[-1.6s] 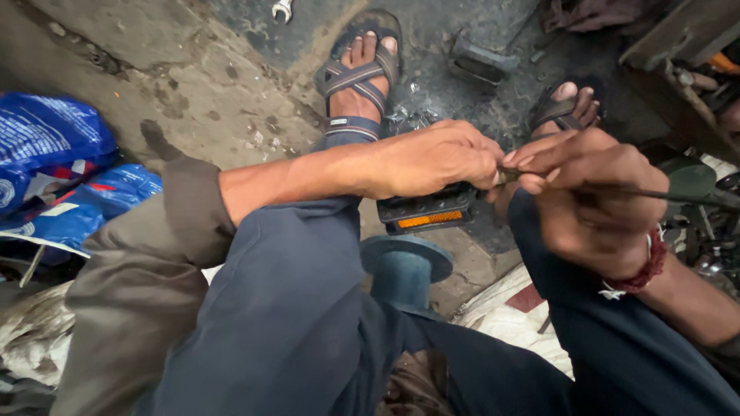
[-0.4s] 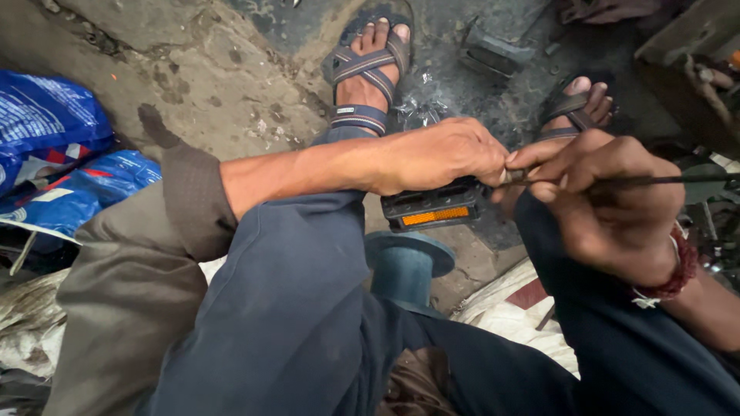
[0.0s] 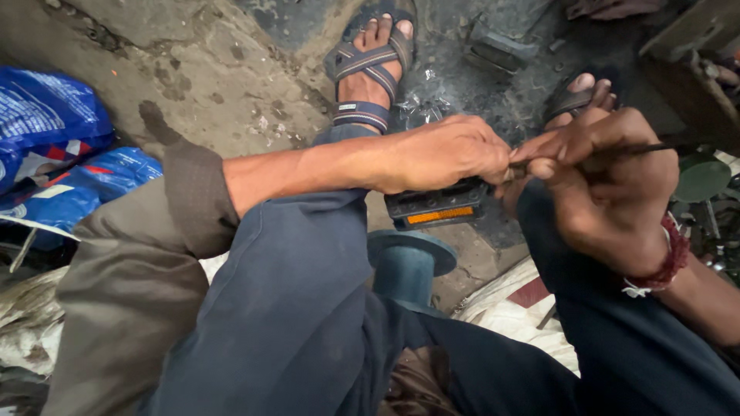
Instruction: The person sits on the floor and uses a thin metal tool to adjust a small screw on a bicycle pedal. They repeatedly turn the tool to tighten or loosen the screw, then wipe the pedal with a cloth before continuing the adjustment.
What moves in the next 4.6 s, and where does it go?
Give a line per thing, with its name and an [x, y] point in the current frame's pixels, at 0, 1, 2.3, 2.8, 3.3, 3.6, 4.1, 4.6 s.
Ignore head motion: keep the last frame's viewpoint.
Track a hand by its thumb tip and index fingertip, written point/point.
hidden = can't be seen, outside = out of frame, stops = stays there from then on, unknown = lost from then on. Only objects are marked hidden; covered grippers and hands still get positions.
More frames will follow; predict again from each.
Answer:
black bicycle pedal with orange reflector: [437, 201] [436, 208] [522, 167] hidden hidden hidden hidden hidden
thin metal rod tool: [619, 151] [603, 151] [640, 111] [634, 100] [597, 114] [597, 120] [591, 126] [624, 137]
left hand: [497, 171]/[480, 181] [495, 180]/[485, 180] [498, 183]/[492, 158] [492, 183]/[486, 158] [495, 180]/[484, 154] [497, 184]/[483, 159] [495, 190]/[483, 163] [493, 194]/[484, 169]
right hand: [543, 154]/[572, 152] [533, 162]/[565, 159] [558, 141]/[574, 128] [567, 133]/[577, 123] [529, 149]/[563, 131] [528, 153]/[558, 133] [530, 153]/[552, 144] [529, 169]/[555, 152]

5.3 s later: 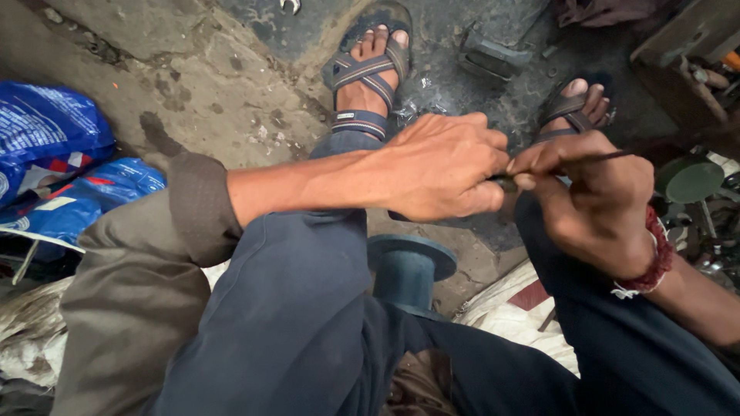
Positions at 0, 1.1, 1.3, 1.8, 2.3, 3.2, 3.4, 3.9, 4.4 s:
black bicycle pedal with orange reflector: [499, 183] [520, 176] [449, 188] [453, 192] [446, 200] [436, 212] stops
thin metal rod tool: [590, 159] [647, 131] [662, 185] [652, 229] [655, 232] [643, 265] [649, 262] [650, 254] [652, 254]
left hand: [493, 196]/[481, 180] [499, 188]/[500, 166] [502, 135]/[516, 170] [509, 139]/[535, 149] [509, 164]/[521, 189] [508, 190]/[518, 220] [505, 183]/[521, 215] [502, 178]/[507, 220] [506, 186]/[518, 217]
right hand: [530, 163]/[543, 164] [563, 163]/[588, 155] [578, 162]/[601, 154] [553, 164]/[583, 177] [543, 197]/[574, 189] [555, 227]/[578, 234] [574, 230]/[586, 229] [547, 215]/[579, 229] [573, 229]/[586, 227]

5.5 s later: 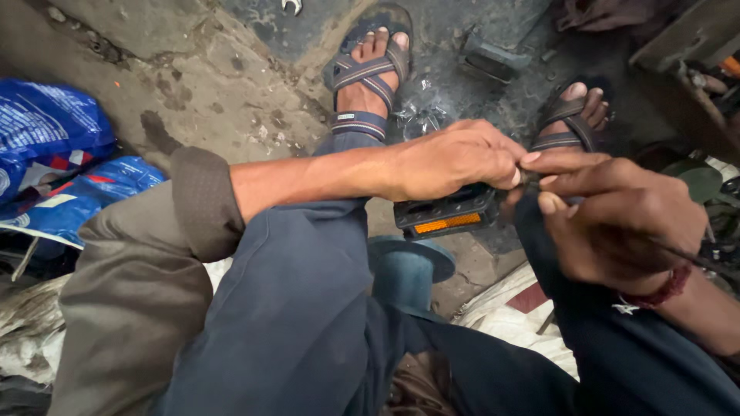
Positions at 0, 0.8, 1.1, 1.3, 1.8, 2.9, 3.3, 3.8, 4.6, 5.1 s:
thin metal rod tool: [642, 237] [641, 228] [640, 233] [638, 229] [651, 214] [651, 275] [644, 285] [640, 292] [637, 284] [635, 301]
left hand: [515, 172]/[504, 189] [517, 161]/[513, 185] [527, 173]/[509, 199] [516, 169]/[504, 182] [511, 159]/[524, 183] [512, 166]/[515, 218] [517, 165]/[529, 220] [508, 177]/[499, 236] [512, 167]/[510, 223] [500, 184]/[490, 240]
right hand: [541, 196]/[575, 206] [540, 181]/[570, 194] [539, 182]/[568, 200] [536, 179]/[565, 196] [560, 186]/[597, 190] [562, 217]/[589, 222] [555, 240]/[596, 242] [550, 232]/[594, 242] [548, 239]/[573, 224] [551, 225]/[586, 240]

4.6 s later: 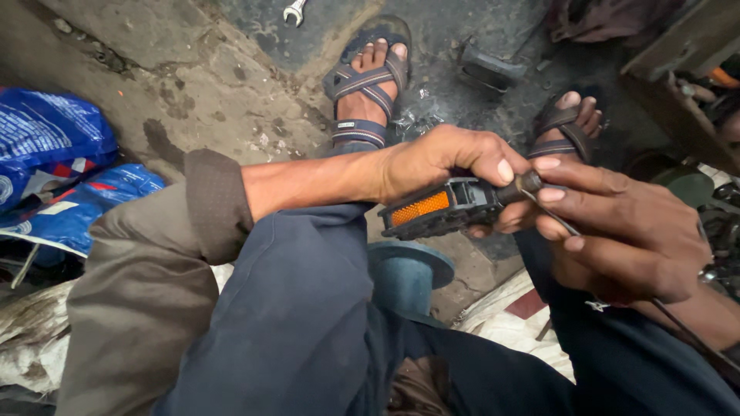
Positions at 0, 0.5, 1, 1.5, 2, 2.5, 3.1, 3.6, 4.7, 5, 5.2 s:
black bicycle pedal with orange reflector: [439, 207] [433, 215] [443, 183] [445, 188] [445, 199] [440, 200] [445, 207] [449, 207] [439, 202] stops
thin metal rod tool: [630, 281] [628, 298] [647, 259] [637, 237] [636, 236] [641, 242] [632, 264] [628, 261] [638, 275] stops
left hand: [508, 170]/[507, 224] [496, 185]/[488, 241] [488, 134]/[514, 160] [499, 135]/[534, 158] [504, 155]/[521, 191] [499, 152]/[537, 181] [501, 158]/[530, 196] [503, 154]/[519, 190] [499, 152]/[534, 196] [504, 155]/[517, 209] [504, 149]/[504, 210]
right hand: [544, 239]/[568, 224] [546, 226]/[580, 239] [548, 217]/[596, 211] [549, 179]/[584, 191] [549, 177]/[552, 171] [536, 195]/[547, 180] [543, 212]/[568, 216] [529, 235]/[524, 189] [573, 237]/[570, 218] [577, 246]/[577, 229] [549, 233]/[552, 214]

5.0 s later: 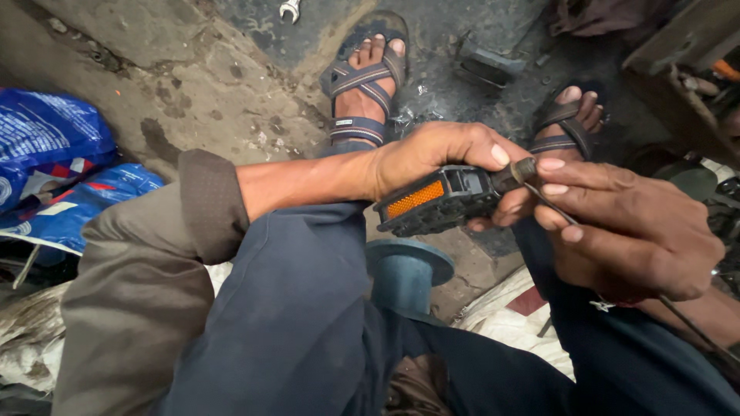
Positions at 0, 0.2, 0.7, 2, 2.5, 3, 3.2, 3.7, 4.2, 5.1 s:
black bicycle pedal with orange reflector: [435, 200] [436, 197] [438, 194] [437, 204] [433, 203] [434, 208] [433, 209] [433, 203] [431, 194] [427, 148]
thin metal rod tool: [636, 278] [633, 274] [630, 263] [629, 279] [625, 281] [619, 278] [626, 286] [629, 286] [629, 263] [660, 160]
left hand: [500, 151]/[514, 206] [500, 145]/[501, 208] [496, 141]/[510, 191] [500, 153]/[534, 191] [487, 148]/[537, 174] [491, 153]/[538, 183] [494, 162]/[530, 200] [486, 155]/[535, 188] [488, 139]/[516, 191] [465, 91]/[482, 125]
right hand: [573, 244]/[574, 226] [546, 231]/[548, 212] [549, 203]/[570, 204] [535, 221]/[553, 210] [530, 224]/[544, 210] [527, 219]/[546, 210] [534, 214]/[562, 217] [541, 229]/[557, 222] [542, 179]/[576, 195] [545, 137]/[570, 133]

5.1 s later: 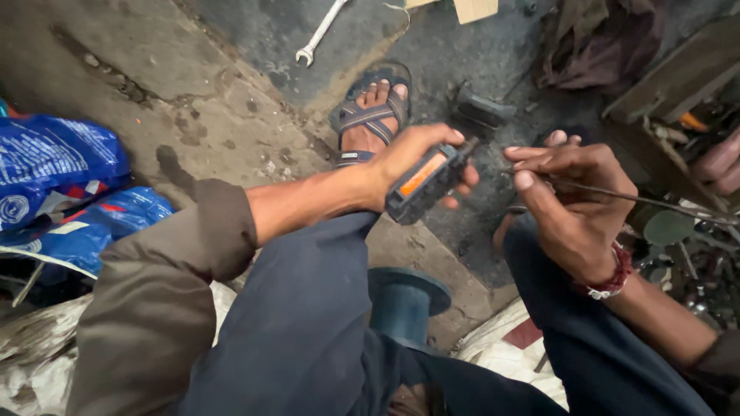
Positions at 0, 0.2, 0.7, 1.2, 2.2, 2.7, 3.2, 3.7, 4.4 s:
black bicycle pedal with orange reflector: [424, 181] [421, 195] [421, 223] [424, 227] [429, 233] [437, 239] [451, 239] [457, 244] [469, 246]
thin metal rod tool: [624, 196] [603, 207] [591, 278] [598, 287] [607, 276] [616, 273] [620, 259] [629, 248] [629, 241]
left hand: [458, 133]/[474, 162] [456, 148]/[470, 163] [472, 188]/[486, 207] [478, 191]/[493, 217] [484, 202]/[486, 223] [490, 203]/[496, 219] [499, 195]/[501, 207] [498, 197]/[510, 205] [506, 194]/[516, 200]
right hand: [527, 175]/[548, 171] [514, 181]/[537, 177] [506, 212]/[523, 226] [506, 219]/[530, 232] [515, 234]/[547, 238] [527, 217]/[561, 224] [539, 211]/[578, 221] [556, 199]/[591, 210] [554, 196]/[595, 201]

